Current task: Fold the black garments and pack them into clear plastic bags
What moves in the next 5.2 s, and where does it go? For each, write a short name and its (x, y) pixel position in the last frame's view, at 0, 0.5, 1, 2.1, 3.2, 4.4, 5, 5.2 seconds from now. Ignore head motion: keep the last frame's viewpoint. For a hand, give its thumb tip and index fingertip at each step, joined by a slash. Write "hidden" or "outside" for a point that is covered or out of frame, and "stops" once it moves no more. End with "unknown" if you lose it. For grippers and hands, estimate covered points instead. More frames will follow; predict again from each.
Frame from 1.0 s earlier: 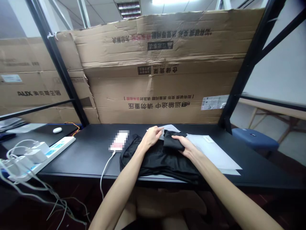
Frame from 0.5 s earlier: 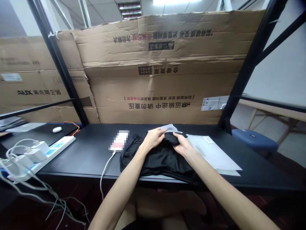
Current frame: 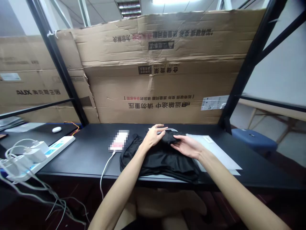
left hand: (165, 131)/(168, 128) (167, 134)/(171, 131) (167, 139)/(169, 133) (156, 141)/(162, 140) (150, 143)/(153, 142) (152, 143)/(151, 143) (146, 136)/(149, 139) (155, 140)/(157, 138)
right hand: (173, 137)/(171, 134) (167, 135)/(167, 130) (178, 142)/(176, 142) (166, 142)/(164, 141) (165, 144)/(163, 143) (156, 142)/(157, 143) (171, 139)/(169, 139) (166, 139)/(164, 140)

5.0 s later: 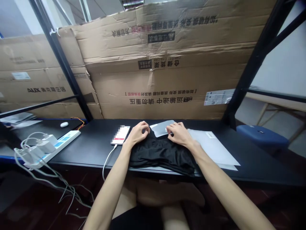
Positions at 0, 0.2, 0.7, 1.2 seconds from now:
left hand: (146, 131)/(148, 134) (154, 135)/(156, 133) (153, 135)/(156, 135) (149, 133)/(153, 133)
right hand: (171, 134)/(169, 134) (165, 133)/(163, 134) (161, 135)/(159, 136) (166, 133)/(163, 132)

